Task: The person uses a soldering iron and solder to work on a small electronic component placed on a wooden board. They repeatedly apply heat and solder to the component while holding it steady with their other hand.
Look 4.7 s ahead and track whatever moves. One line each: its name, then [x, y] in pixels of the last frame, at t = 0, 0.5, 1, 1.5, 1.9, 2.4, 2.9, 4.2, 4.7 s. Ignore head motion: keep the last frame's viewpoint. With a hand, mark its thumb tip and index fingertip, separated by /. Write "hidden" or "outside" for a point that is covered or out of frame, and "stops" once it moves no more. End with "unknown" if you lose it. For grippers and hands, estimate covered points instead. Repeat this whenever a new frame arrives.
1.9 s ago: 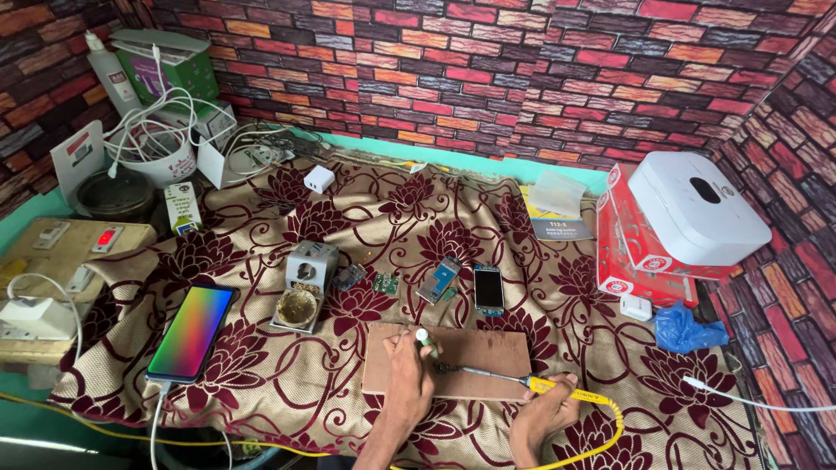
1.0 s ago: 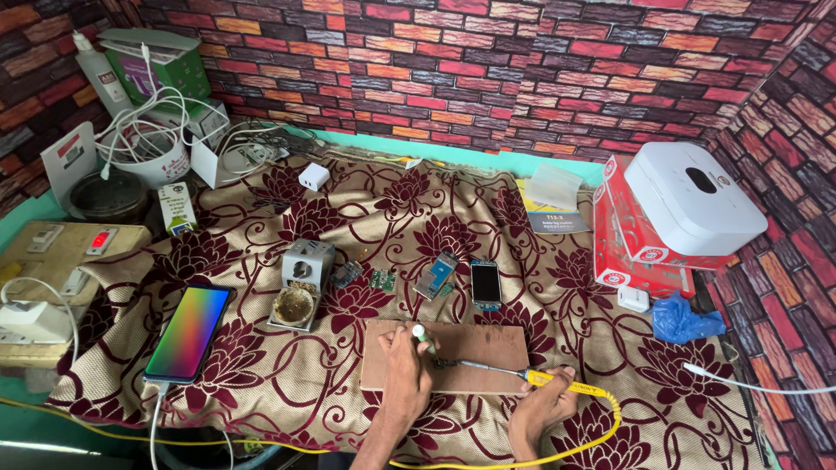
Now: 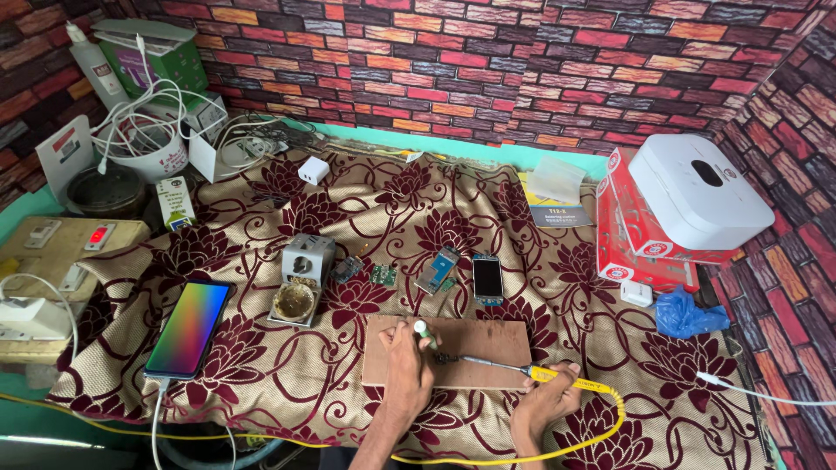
yellow soldering iron: [533, 372] [534, 372] [532, 373] [533, 373] [532, 372] [531, 373] [524, 367] [493, 350] [520, 348]
green and white screwdriver: [426, 339] [427, 339] [426, 341] [427, 341] [428, 341] [428, 342] [428, 342] [425, 339] [407, 349]
left hand: [417, 349]/[431, 340] [421, 351]/[429, 338] [416, 348]/[430, 341] [417, 350]/[429, 341] [419, 345]/[431, 340] [419, 350]/[433, 341] [421, 348]/[433, 342] [422, 346]/[429, 336] [404, 360]/[411, 343]
right hand: [574, 367]/[547, 369] [575, 367]/[547, 370] [572, 367]/[546, 372] [575, 368]/[549, 370] [573, 368]/[546, 371] [570, 367]/[545, 370] [564, 355]/[543, 361] [506, 335]/[514, 346] [548, 357]/[541, 355]

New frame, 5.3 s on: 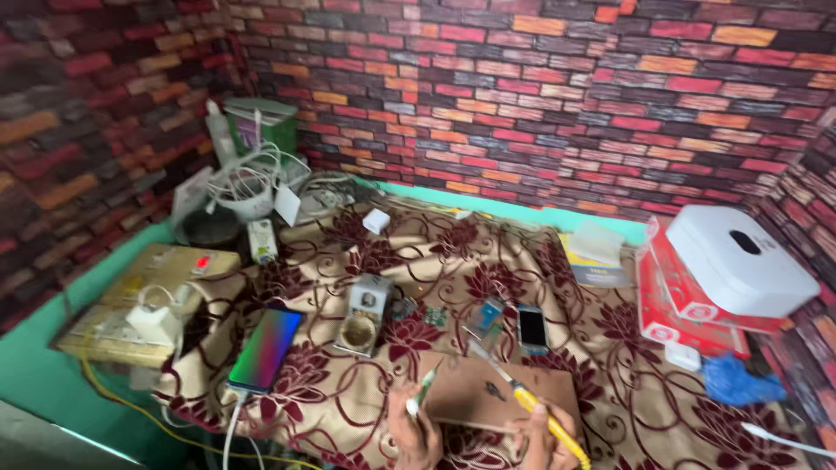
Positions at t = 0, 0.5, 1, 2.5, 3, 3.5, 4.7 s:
yellow soldering iron: [517, 390] [398, 349] [381, 352] [578, 396] [604, 422] [590, 408] [584, 422]
green and white screwdriver: [423, 389] [342, 391] [344, 392] [403, 389] [470, 372] [467, 371] [476, 367]
left hand: [416, 399]/[413, 388] [339, 402]/[330, 398] [346, 412]/[338, 407] [400, 393]/[399, 383] [466, 367]/[466, 364] [463, 366]/[462, 369] [472, 357]/[471, 365]
right hand: [537, 413]/[538, 405] [408, 366]/[411, 351] [385, 372]/[388, 354] [603, 430]/[599, 403] [640, 427]/[614, 426] [628, 415]/[600, 423] [618, 421]/[593, 427]

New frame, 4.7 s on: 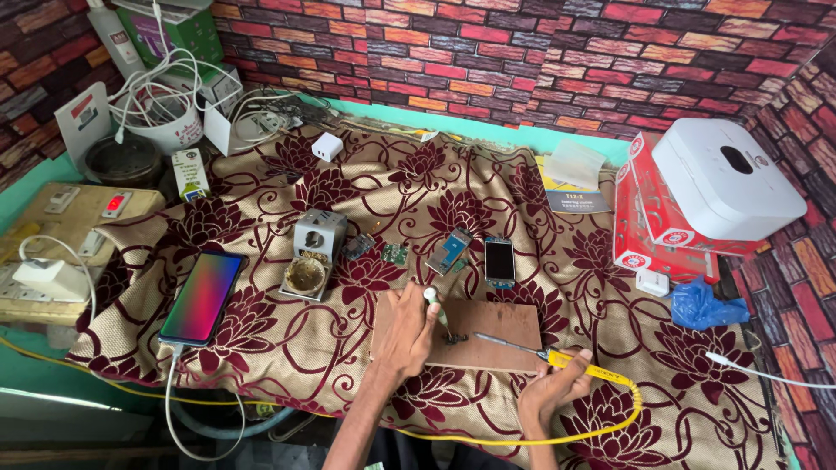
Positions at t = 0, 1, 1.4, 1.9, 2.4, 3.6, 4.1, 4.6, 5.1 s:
green and white screwdriver: [439, 311] [438, 315] [436, 304] [433, 314] [436, 313] [437, 311] [439, 314] [451, 324] [466, 324]
left hand: [433, 302]/[434, 307] [433, 306]/[433, 308] [429, 304]/[432, 307] [421, 305]/[428, 309] [428, 305]/[432, 307] [432, 305]/[435, 304] [430, 312]/[436, 311] [444, 315]/[444, 312] [454, 335]/[461, 318]

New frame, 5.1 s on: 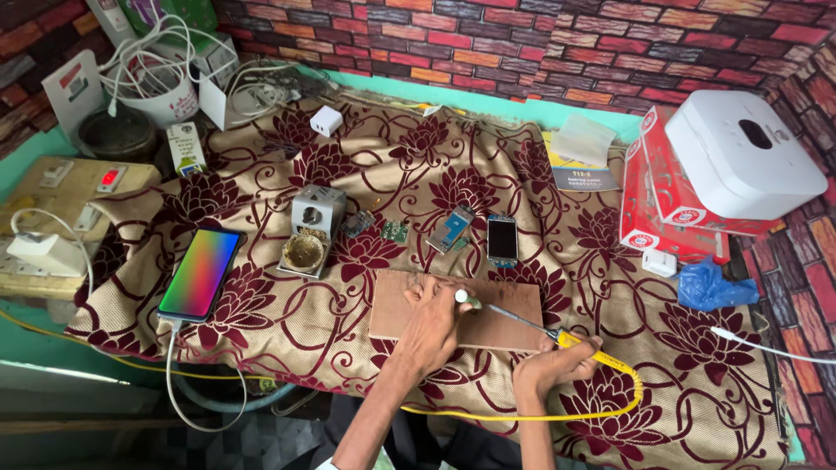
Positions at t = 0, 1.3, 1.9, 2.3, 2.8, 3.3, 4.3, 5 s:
green and white screwdriver: [468, 302] [452, 302] [464, 287] [453, 286] [457, 284] [443, 283] [429, 293] [439, 296]
left hand: [455, 312]/[463, 295] [439, 302]/[439, 299] [450, 294]/[452, 287] [444, 287]/[442, 285] [449, 291]/[446, 283] [436, 284]/[428, 282] [417, 295]/[416, 291] [435, 288]/[429, 287]

